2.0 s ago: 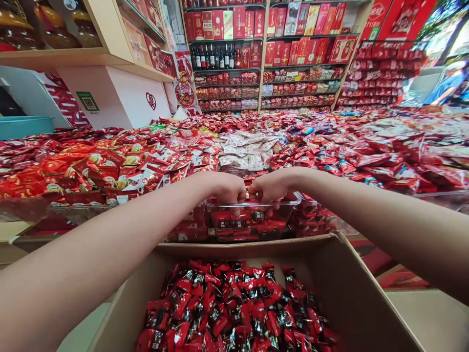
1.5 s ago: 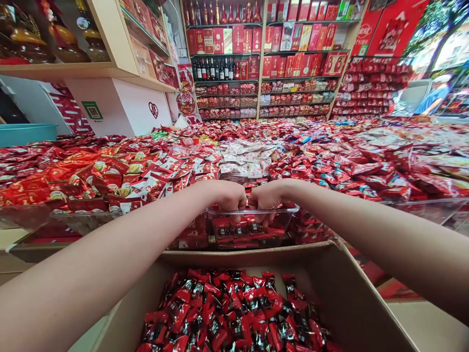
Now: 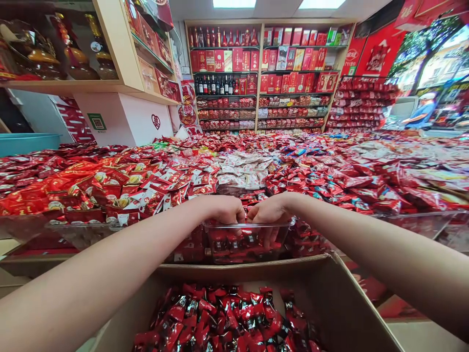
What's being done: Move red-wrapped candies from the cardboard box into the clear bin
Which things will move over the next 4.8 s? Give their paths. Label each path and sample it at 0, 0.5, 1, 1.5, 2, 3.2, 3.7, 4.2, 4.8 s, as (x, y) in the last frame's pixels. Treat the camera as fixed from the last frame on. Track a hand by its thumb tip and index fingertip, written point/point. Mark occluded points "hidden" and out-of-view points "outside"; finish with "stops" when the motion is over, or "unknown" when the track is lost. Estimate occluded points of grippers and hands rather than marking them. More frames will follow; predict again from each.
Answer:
left hand: (244, 237)/(242, 233) (237, 229)/(242, 232) stops
right hand: (249, 238)/(248, 236) (264, 249)/(263, 239) (262, 253)/(267, 242) (262, 252)/(265, 241) (257, 237)/(257, 235) (264, 215)/(261, 216) (266, 343)/(249, 321) (253, 326)/(250, 330) (237, 302)/(239, 297)

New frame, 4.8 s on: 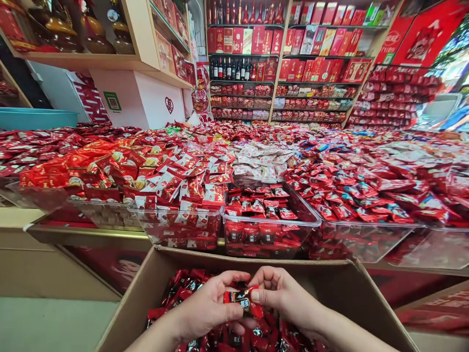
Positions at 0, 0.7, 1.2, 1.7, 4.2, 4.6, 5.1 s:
red and black wrapped candy: (243, 301) (245, 280) (296, 195) (280, 205) hidden hidden hidden
red and black wrapped candy: hidden hidden hidden hidden hidden (259, 308) (270, 297)
left hand: (251, 308)/(249, 276) (239, 275)/(249, 279) (253, 221)/(268, 216) (270, 211)/(276, 219) (238, 340)/(245, 332) (255, 308)/(259, 292) (264, 295)/(263, 285)
right hand: (253, 295)/(254, 289) (254, 279)/(255, 285) (313, 195)/(301, 190) (294, 212)/(286, 214) (270, 336)/(258, 325) (271, 333)/(263, 301) (275, 302)/(275, 290)

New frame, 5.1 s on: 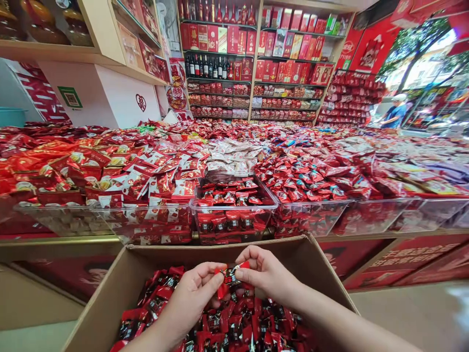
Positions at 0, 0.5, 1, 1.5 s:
red and black wrapped candy: (232, 277) (260, 179) (247, 195) (242, 197)
left hand: (227, 275)/(229, 269) (240, 200)/(246, 199) (245, 213)/(244, 213) (241, 216)/(237, 214)
right hand: (234, 278)/(238, 270) (271, 180)/(262, 180) (264, 205)/(255, 209) (260, 217)/(256, 210)

